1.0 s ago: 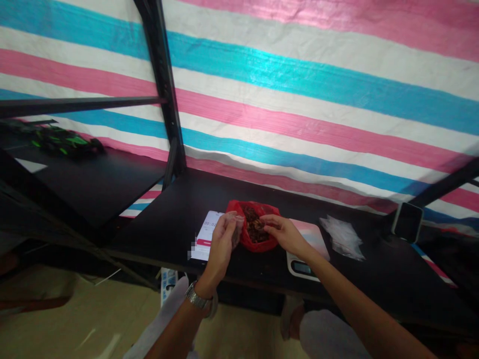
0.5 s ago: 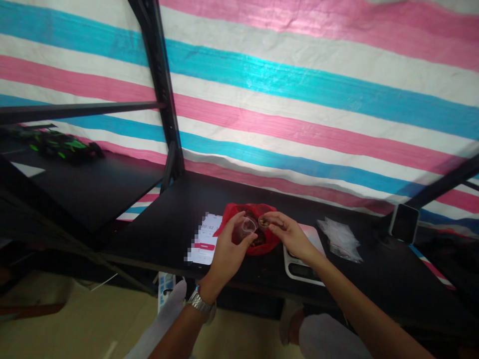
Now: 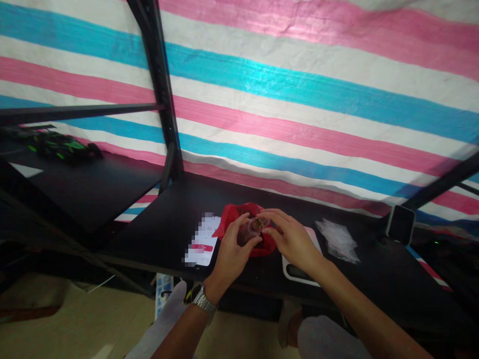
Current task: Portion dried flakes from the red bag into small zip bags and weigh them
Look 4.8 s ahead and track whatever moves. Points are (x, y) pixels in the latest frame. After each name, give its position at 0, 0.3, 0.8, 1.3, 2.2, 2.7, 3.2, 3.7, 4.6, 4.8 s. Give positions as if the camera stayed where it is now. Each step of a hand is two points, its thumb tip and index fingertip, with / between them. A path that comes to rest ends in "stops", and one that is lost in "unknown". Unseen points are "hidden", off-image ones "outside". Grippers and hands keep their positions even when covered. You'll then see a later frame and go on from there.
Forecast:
small clear zip bag: (249, 232) (248, 232) (249, 233) (248, 233) (250, 233) (229, 223) (251, 236) (312, 236) (304, 240) (304, 240)
small clear plastic scoop cup: (257, 224) (256, 224) (257, 224) (257, 224) (260, 219) (257, 235) hidden hidden (256, 227) (256, 227)
left hand: (257, 235)/(248, 214) (258, 235)/(248, 214) (259, 234)/(250, 214) (259, 235)/(250, 214) (260, 235)/(251, 215) (225, 212)/(227, 204) (245, 223)/(258, 219) (268, 237)/(273, 224) (293, 246)/(306, 244) (306, 261)/(321, 266)
right hand: (267, 227)/(255, 219) (267, 226)/(255, 218) (268, 224)/(257, 216) (267, 224)/(256, 216) (268, 223)/(259, 213) (257, 236)/(254, 228) (268, 227)/(262, 223) (322, 223)/(316, 230) (339, 229)/(331, 229) (332, 223)/(322, 224)

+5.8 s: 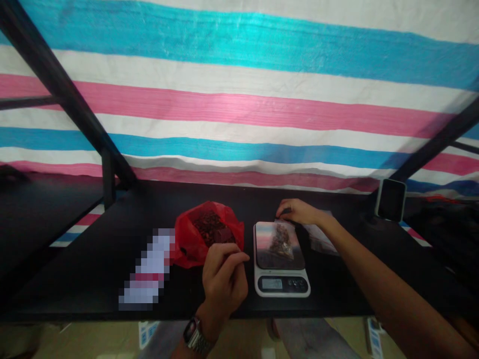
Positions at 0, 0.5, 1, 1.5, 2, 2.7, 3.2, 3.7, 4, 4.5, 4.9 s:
small clear zip bag: (281, 242) (281, 242) (281, 242) (281, 242) (281, 242) (282, 240) (237, 241) (231, 245) (235, 248) (230, 245) (228, 244)
left hand: (235, 254)/(248, 261) (245, 278)/(259, 288) (250, 290)/(263, 299) (264, 290)/(275, 300) (268, 294)/(282, 303) (242, 256)/(255, 260) (224, 237)/(238, 225) (217, 236)/(227, 235) (226, 238)/(229, 236) (220, 236)/(222, 234) (217, 234)/(222, 233)
right hand: (280, 217)/(276, 220) (269, 210)/(263, 211) (231, 218)/(224, 219) (299, 227)/(297, 227) (294, 224)/(291, 226) (295, 223)/(292, 226) (248, 225)/(242, 220) (244, 234)/(245, 226) (245, 231)/(246, 223) (241, 228)/(247, 216) (239, 229)/(246, 214)

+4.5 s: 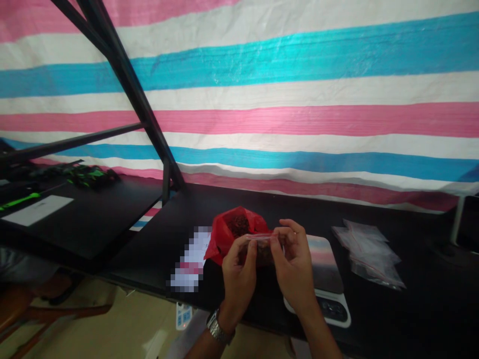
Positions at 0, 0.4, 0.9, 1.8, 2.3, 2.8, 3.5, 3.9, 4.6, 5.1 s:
small clear zip bag: (262, 249) (260, 248) (263, 250) (262, 249) (269, 249) (275, 246) (289, 224) (287, 222) (291, 218) (291, 218)
small clear zip bag: hidden hidden hidden hidden hidden hidden hidden hidden (355, 237) (290, 253)
left hand: (253, 239)/(254, 238) (251, 237)/(255, 237) (256, 239)/(260, 238) (257, 239)/(260, 240) (262, 241)/(266, 242) (264, 247)/(267, 239) (248, 244)/(258, 244) (263, 250)/(275, 255) (261, 252)/(274, 258) (281, 249)/(286, 242)
right hand: (273, 235)/(279, 223) (271, 235)/(279, 221) (273, 237)/(284, 222) (266, 239)/(274, 223) (269, 240)/(276, 224) (285, 228)/(292, 214) (358, 231)/(357, 227) (293, 218)/(284, 222) (361, 232)/(360, 232) (290, 251)/(294, 258)

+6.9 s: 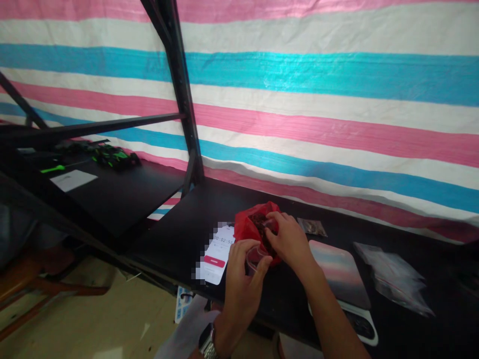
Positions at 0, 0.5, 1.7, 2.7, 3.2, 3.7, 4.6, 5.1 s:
small clear zip bag: (255, 260) (254, 245) (255, 248) (267, 257) (269, 256) (266, 255) (258, 251) (259, 250)
small clear plastic scoop cup: (271, 225) (272, 233) (283, 241) (283, 237) (281, 242) (277, 243) (279, 239) (278, 238)
left hand: (264, 254)/(260, 245) (258, 232)/(256, 233) (263, 234)/(255, 237) (279, 250)/(267, 244) (278, 250)/(269, 244) (278, 253)/(268, 242) (271, 240)/(259, 239) (273, 242)/(258, 236)
right hand: (271, 228)/(267, 218) (269, 237)/(265, 232) (283, 248)/(280, 237) (290, 238)/(284, 230) (288, 252)/(279, 233) (287, 253)/(272, 236) (279, 244)/(275, 237) (283, 241)/(280, 234)

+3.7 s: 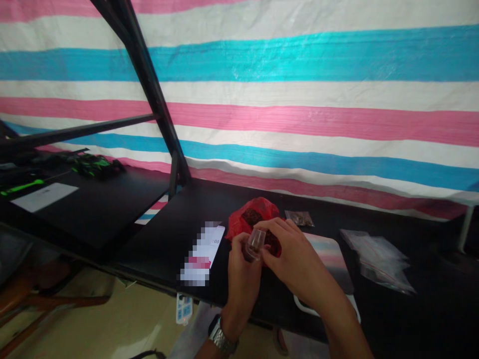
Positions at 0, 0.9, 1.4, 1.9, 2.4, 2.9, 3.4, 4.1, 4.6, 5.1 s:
small clear zip bag: (250, 251) (240, 248) (241, 247) (249, 250) (247, 248) (241, 245) (240, 244) (251, 248) (252, 248) (249, 251)
small clear plastic scoop cup: (257, 239) (265, 234) (261, 233) (255, 237) (267, 223) (262, 231) (262, 233) (255, 233) (269, 220) (263, 238)
left hand: (262, 248)/(252, 238) (253, 237)/(242, 236) (254, 238)/(241, 234) (261, 244)/(251, 236) (260, 241)/(249, 236) (252, 238)/(243, 234) (252, 236)/(243, 232) (263, 242)/(255, 233) (265, 245)/(257, 235) (261, 249)/(256, 237)
right hand: (267, 248)/(251, 233) (265, 239)/(261, 232) (267, 236)/(265, 229) (266, 246)/(254, 230) (273, 230)/(267, 216) (263, 233)/(259, 227) (267, 234)/(266, 230) (267, 241)/(255, 228) (273, 229)/(270, 216) (264, 238)/(257, 234)

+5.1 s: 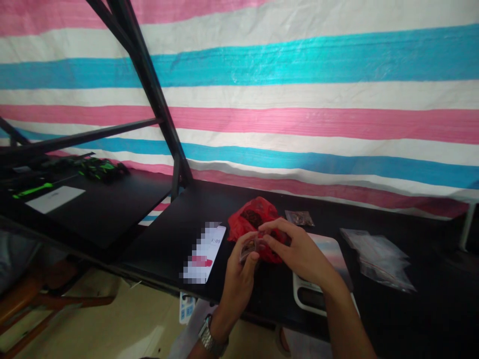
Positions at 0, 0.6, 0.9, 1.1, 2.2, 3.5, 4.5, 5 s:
small clear zip bag: (249, 250) (295, 234) (312, 241) (327, 242) (301, 259) (300, 250) (245, 254) (269, 270)
left hand: (260, 248)/(256, 236) (245, 245)/(246, 237) (259, 252)/(252, 237) (262, 256)/(256, 241) (293, 243)/(294, 250) (296, 243)/(290, 243) (236, 239)/(235, 246) (261, 252)/(260, 263)
right hand: (263, 237)/(257, 233) (307, 223)/(303, 225) (325, 225)/(320, 227) (339, 227)/(337, 231) (319, 231)/(315, 235) (310, 237)/(300, 235) (262, 234)/(261, 233) (262, 246)/(261, 244)

